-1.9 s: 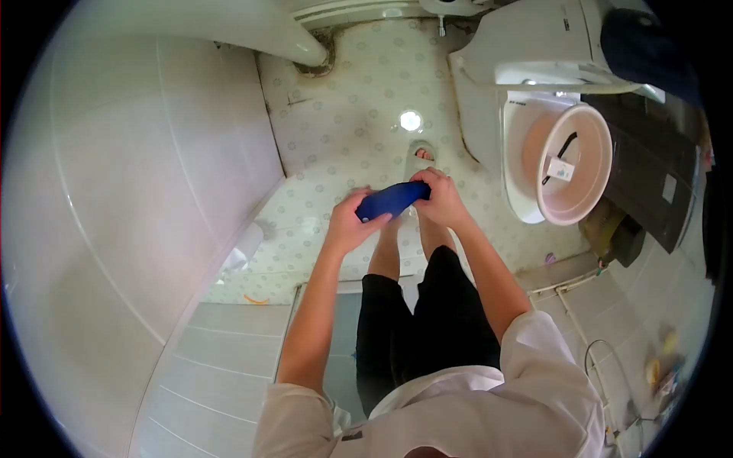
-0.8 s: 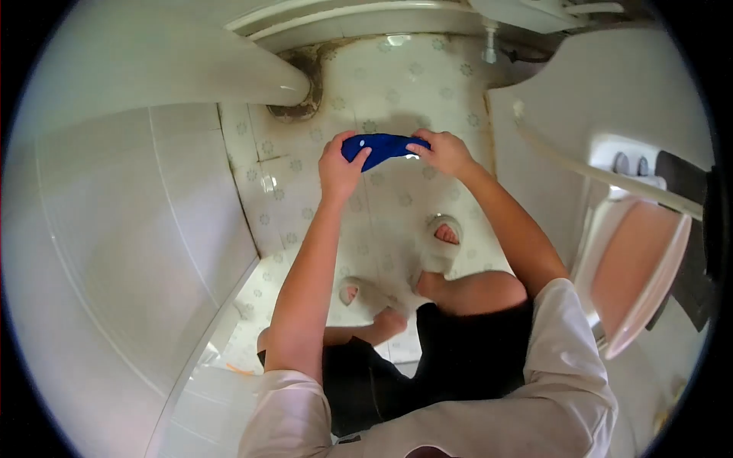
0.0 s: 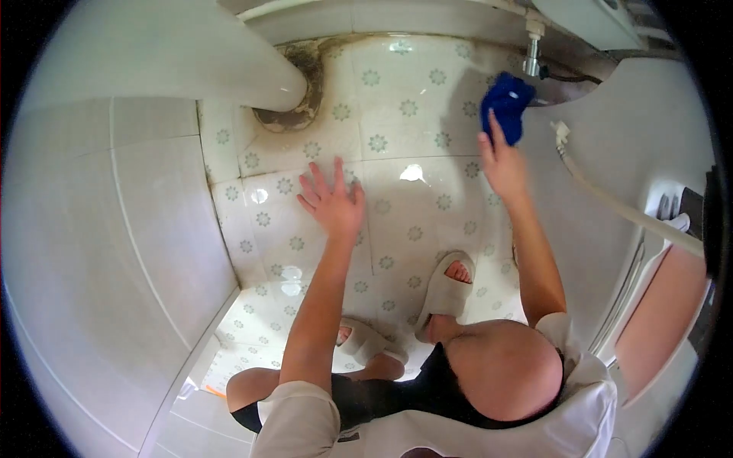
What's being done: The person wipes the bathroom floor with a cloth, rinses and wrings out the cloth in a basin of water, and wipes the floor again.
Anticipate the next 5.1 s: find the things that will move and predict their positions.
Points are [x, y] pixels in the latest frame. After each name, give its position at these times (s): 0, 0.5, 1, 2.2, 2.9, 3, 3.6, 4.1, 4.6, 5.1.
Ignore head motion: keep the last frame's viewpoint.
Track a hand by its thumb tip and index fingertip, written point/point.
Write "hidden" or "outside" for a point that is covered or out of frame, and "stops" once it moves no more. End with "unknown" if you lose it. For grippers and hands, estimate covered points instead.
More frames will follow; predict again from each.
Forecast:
blue cloth: [506, 106] [470, 130] [494, 99] [382, 76] [371, 78] [368, 77] [354, 96] [340, 146] [334, 162] [309, 159]
left hand: [356, 185]/[337, 159] [354, 186]/[337, 162] [354, 187]/[335, 161] [354, 187]/[335, 160] [354, 187]/[334, 161] [354, 187]/[335, 161] [353, 187]/[335, 161] [349, 187]/[319, 168] [349, 189]/[308, 174] [335, 149]/[301, 139]
right hand: [480, 136]/[491, 120] [448, 125]/[469, 101] [483, 77]/[509, 67] [359, 69]/[353, 45] [344, 75]/[333, 55] [341, 79]/[328, 60] [333, 111]/[316, 93] [331, 171]/[307, 157] [398, 98]/[406, 72] [400, 96]/[409, 70]

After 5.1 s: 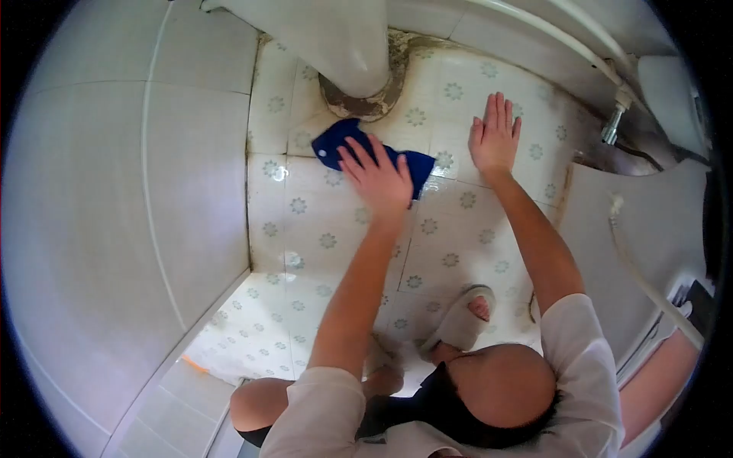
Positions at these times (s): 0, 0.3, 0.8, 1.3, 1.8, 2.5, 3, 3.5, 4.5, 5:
blue cloth: [371, 157] [295, 133] [284, 104] [312, 100] [327, 105] [353, 114] [392, 116] [420, 106] [446, 88] [454, 80]
left hand: [402, 154]/[370, 133] [315, 127]/[295, 104] [301, 108]/[281, 90] [309, 80]/[311, 65] [334, 104]/[328, 83] [377, 129]/[352, 112] [407, 143]/[398, 111] [423, 128]/[427, 94] [448, 120]/[462, 92] [450, 102]/[466, 76]

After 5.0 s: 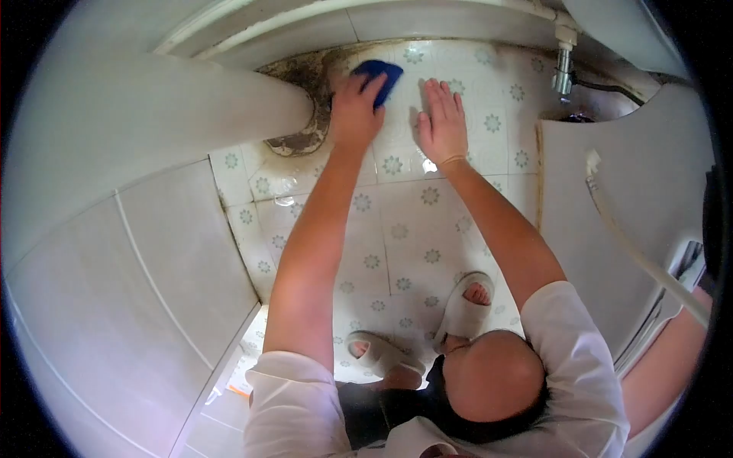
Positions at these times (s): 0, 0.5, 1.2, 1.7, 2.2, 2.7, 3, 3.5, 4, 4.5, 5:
blue cloth: [376, 82] [401, 177] [400, 191] [395, 197] [392, 209] [469, 100] [446, 111] [528, 72] [520, 70] [569, 82] [540, 62]
left hand: [378, 107]/[383, 75] [391, 203]/[404, 178] [397, 224]/[412, 200] [370, 225]/[341, 189] [362, 222]/[344, 191] [363, 220]/[346, 191] unknown
right hand: [421, 113]/[428, 82] [425, 113]/[422, 94] [424, 112]/[422, 95] [415, 121]/[420, 96] [404, 234]/[380, 205] [472, 104]/[492, 76] [424, 144]/[430, 114] [523, 81]/[538, 65] [503, 82]/[517, 63] [541, 76]/[574, 88] [533, 70]/[546, 63]

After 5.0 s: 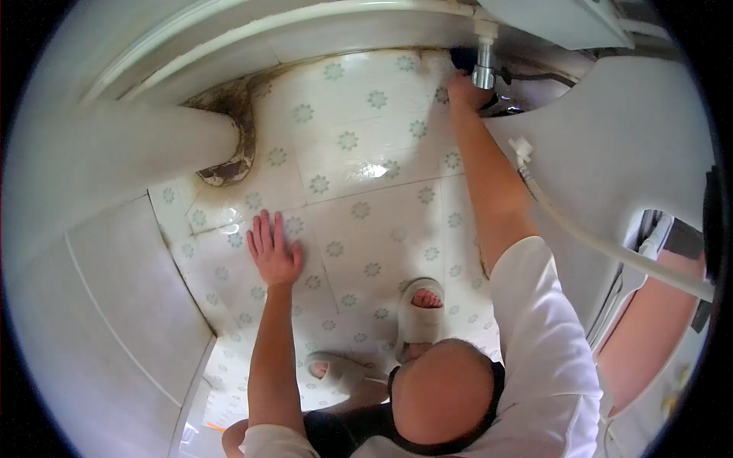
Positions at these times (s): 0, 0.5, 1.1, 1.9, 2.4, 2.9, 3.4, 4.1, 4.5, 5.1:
blue cloth: [467, 63] [370, 179] [338, 209] [386, 231] [444, 159] [305, 257] [282, 242] [265, 270] [214, 233] [161, 162]
left hand: [293, 244]/[277, 214] [295, 243]/[279, 215] [294, 243]/[278, 215] [293, 242]/[277, 214] [293, 241]/[277, 215] [267, 275]/[250, 249] [252, 333]/[227, 317] [252, 320]/[229, 311] stops
right hand: [460, 72]/[473, 63] [378, 204]/[367, 191] [344, 234]/[333, 225] [385, 251]/[381, 238] [442, 179]/[444, 162] [318, 263]/[302, 262] [298, 254]/[278, 261] [277, 291]/[262, 285] [219, 245]/[207, 238] [167, 187]/[156, 183]

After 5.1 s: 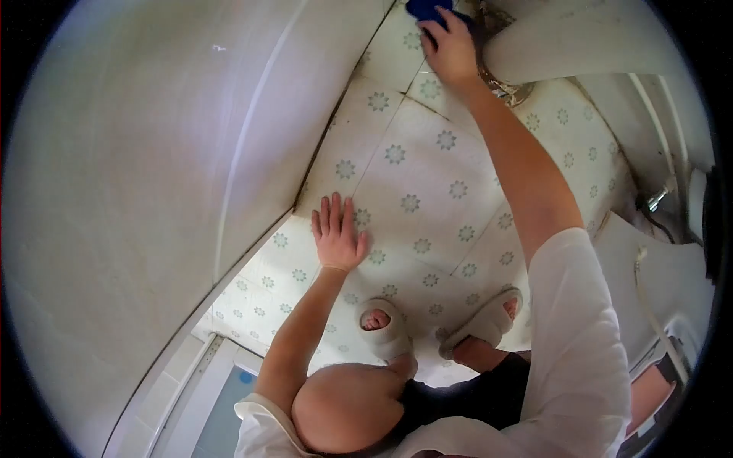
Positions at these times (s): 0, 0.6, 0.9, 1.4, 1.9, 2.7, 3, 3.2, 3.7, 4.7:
blue cloth: [434, 13] [345, 165] [402, 82] [357, 187] [360, 133] [477, 176] [496, 223] [552, 235] [497, 234] [534, 287]
left hand: [364, 232]/[348, 199] [364, 232]/[343, 201] [363, 233]/[338, 202] [357, 238]/[325, 210] [356, 238]/[320, 208] [365, 231]/[342, 201] stops
right hand: [425, 34]/[422, 20] [365, 187]/[355, 171] [393, 84]/[399, 48] [359, 214]/[340, 197] [351, 156]/[337, 123] [457, 191]/[477, 160] [476, 237]/[497, 213] [541, 233]/[564, 226] [471, 236]/[499, 222] [522, 284]/[543, 279]

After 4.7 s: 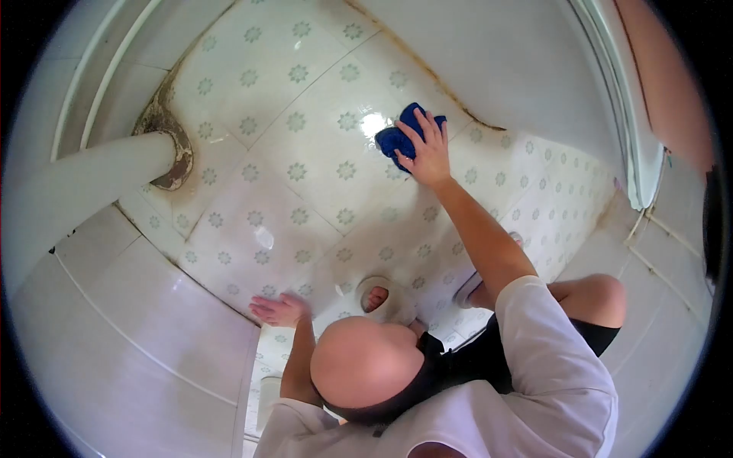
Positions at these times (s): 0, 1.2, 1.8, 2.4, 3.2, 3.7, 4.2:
blue cloth: [407, 135] [472, 159] [572, 224] [501, 200] [554, 229] [569, 231] [580, 219]
pink plastic basin: [667, 80] [667, 80] [667, 80] [667, 80] [673, 184] [640, 227] [577, 205]
left hand: [278, 292]/[252, 299] [273, 289]/[248, 297] [549, 255]/[541, 168] [525, 208]/[504, 167] [564, 258]/[556, 213] [576, 254]/[569, 219] [586, 235]/[579, 206]
right hand: [398, 151]/[398, 122] [478, 176]/[459, 168] [569, 238]/[575, 208] unknown

